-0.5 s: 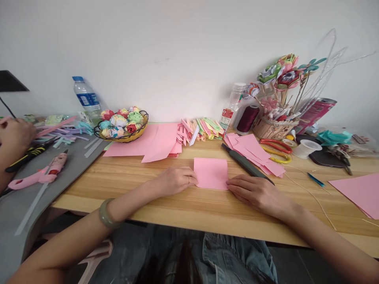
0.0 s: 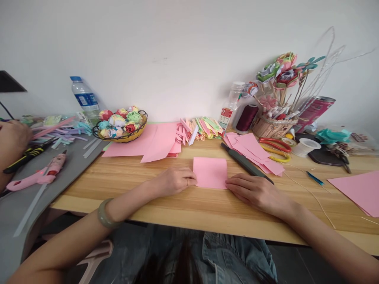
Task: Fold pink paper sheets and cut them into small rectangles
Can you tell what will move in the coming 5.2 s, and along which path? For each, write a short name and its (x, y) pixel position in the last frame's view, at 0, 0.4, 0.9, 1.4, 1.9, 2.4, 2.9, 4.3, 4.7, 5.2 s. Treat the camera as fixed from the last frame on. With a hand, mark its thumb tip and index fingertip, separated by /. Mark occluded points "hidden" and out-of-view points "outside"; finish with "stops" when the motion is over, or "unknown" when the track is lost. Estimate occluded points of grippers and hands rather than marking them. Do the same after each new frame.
dark green utility knife: (243, 162) (243, 162) (243, 162) (243, 162) (243, 162) (243, 162) (242, 159) (246, 206) (245, 205) (243, 200)
left hand: (194, 181)/(197, 185) (193, 181)/(196, 188) (205, 176)/(206, 177) (206, 171)/(212, 166) (209, 178)/(210, 163) (210, 176)/(200, 159) (196, 173)/(203, 159) unknown
right hand: (235, 191)/(225, 187) (236, 191)/(226, 190) (223, 177)/(220, 182) (223, 179)/(212, 167) (219, 178)/(211, 163) (219, 178)/(215, 163) (238, 169)/(243, 159) (263, 216)/(242, 198) (257, 214)/(240, 195) (254, 209)/(239, 190)

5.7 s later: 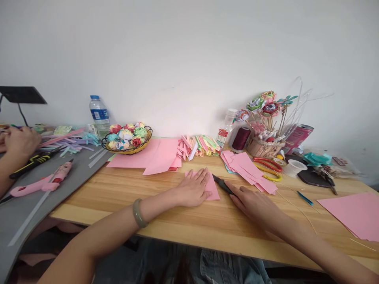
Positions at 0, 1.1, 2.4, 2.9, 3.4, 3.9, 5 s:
dark green utility knife: (226, 189) (236, 177) stops
pink paper sheet: (208, 187) (208, 184) (225, 207) (216, 201) (213, 201) (211, 195) (218, 171)
left hand: (212, 193)/(211, 173) (199, 172)/(199, 171) (214, 231)/(215, 210) (209, 221)/(208, 220) (201, 202)/(202, 194) (201, 191)/(201, 191) (206, 166)/(201, 165)
right hand: (233, 195)/(225, 182) (218, 187)/(216, 170) (234, 221)/(223, 201) (231, 212)/(228, 215) (222, 198)/(219, 191) (221, 191)/(220, 187) (229, 168)/(230, 173)

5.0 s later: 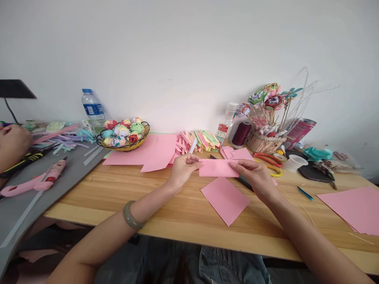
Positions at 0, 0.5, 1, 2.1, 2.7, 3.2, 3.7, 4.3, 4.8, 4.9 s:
pink paper sheet: (219, 168) (218, 168) (218, 168) (205, 186) (207, 186) (204, 187) (205, 186) (206, 186) (205, 188) (202, 187)
left hand: (206, 163)/(201, 161) (206, 165)/(200, 162) (205, 164)/(201, 163) (191, 187)/(193, 193) (199, 187)/(199, 191) (197, 190)/(205, 187) (190, 192)/(195, 187) (195, 185)/(191, 188) (192, 188)/(196, 185) (192, 185)/(195, 185)
right hand: (230, 165)/(231, 170) (232, 164)/(229, 165) (234, 165)/(231, 166) (224, 190)/(217, 193) (217, 189)/(216, 193) (216, 193)/(203, 186) (225, 191)/(216, 184) (229, 185)/(218, 177) (229, 190)/(216, 184) (237, 191)/(227, 187)

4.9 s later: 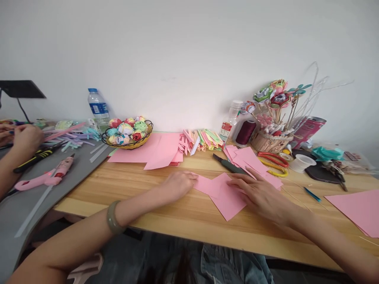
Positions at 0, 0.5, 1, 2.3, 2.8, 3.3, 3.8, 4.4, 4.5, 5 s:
dark green utility knife: (233, 168) (236, 170) (244, 203) (221, 213) (223, 212) (218, 198) (212, 181) (243, 161) (250, 162) (249, 179)
pink paper sheet: (205, 185) (198, 189) (197, 185) (196, 186) (196, 185) (196, 184) (197, 184) (198, 179) (200, 170) (201, 163)
pink paper sheet: (229, 196) (230, 191) (230, 191) (230, 191) (230, 191) (230, 191) (230, 191) (230, 191) (230, 191) (232, 205)
left hand: (194, 184)/(198, 184) (200, 182)/(204, 174) (205, 189)/(205, 169) (202, 183)/(205, 170) unknown
right hand: (240, 190)/(229, 186) (239, 177)/(241, 172) (260, 218)/(248, 200) (243, 236)/(226, 209) (243, 232)/(227, 208) (232, 213)/(222, 196) (222, 195)/(215, 179) (252, 175)/(247, 158) (261, 178)/(256, 160) (260, 190)/(257, 176)

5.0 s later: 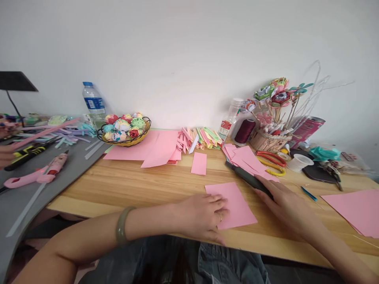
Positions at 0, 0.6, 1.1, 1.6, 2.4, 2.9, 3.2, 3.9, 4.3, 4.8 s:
pink paper sheet: (231, 205) (217, 210) (210, 208) (217, 181) (221, 167) (223, 169) (223, 169) (221, 174) (221, 187) (222, 189)
left hand: (225, 251)/(229, 213) (204, 210)/(207, 214) (199, 209)/(199, 193) (206, 181)/(203, 181) (210, 165)/(205, 163) (209, 166)/(206, 163) (208, 166)/(206, 163) (206, 170)/(206, 171) (207, 178)/(205, 179) (205, 182)/(206, 181)
right hand: (259, 190)/(256, 175) (235, 229)/(226, 202) (226, 206)/(225, 192) (227, 181)/(230, 187) (232, 163)/(235, 170) (235, 165)/(237, 172) (235, 164)/(241, 175) (235, 174)/(233, 177) (238, 186)/(236, 191) (241, 190)/(238, 191)

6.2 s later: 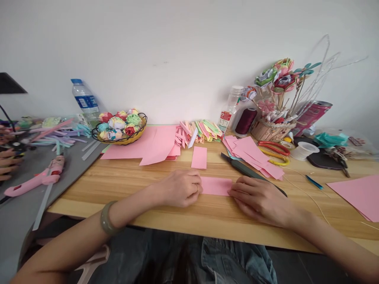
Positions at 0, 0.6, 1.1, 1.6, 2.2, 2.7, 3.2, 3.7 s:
dark green utility knife: (249, 172) (249, 172) (249, 172) (249, 172) (249, 172) (244, 169) (258, 196) (246, 227)
pink paper sheet: (216, 186) (214, 186) (214, 186) (214, 185) (214, 185) (217, 188) (203, 186) (210, 186)
left hand: (200, 191)/(199, 193) (209, 193)/(210, 189) (203, 192)/(209, 187) (201, 193)/(209, 188) (191, 191)/(199, 186) (208, 190)/(208, 187) (204, 176)/(207, 185) (211, 187)/(214, 177)
right hand: (236, 198)/(230, 198) (225, 196)/(214, 190) (230, 191)/(217, 185) (230, 189)/(221, 184) (233, 190)/(234, 182) (247, 176)/(247, 166) (266, 206)/(254, 186) (272, 236)/(244, 215)

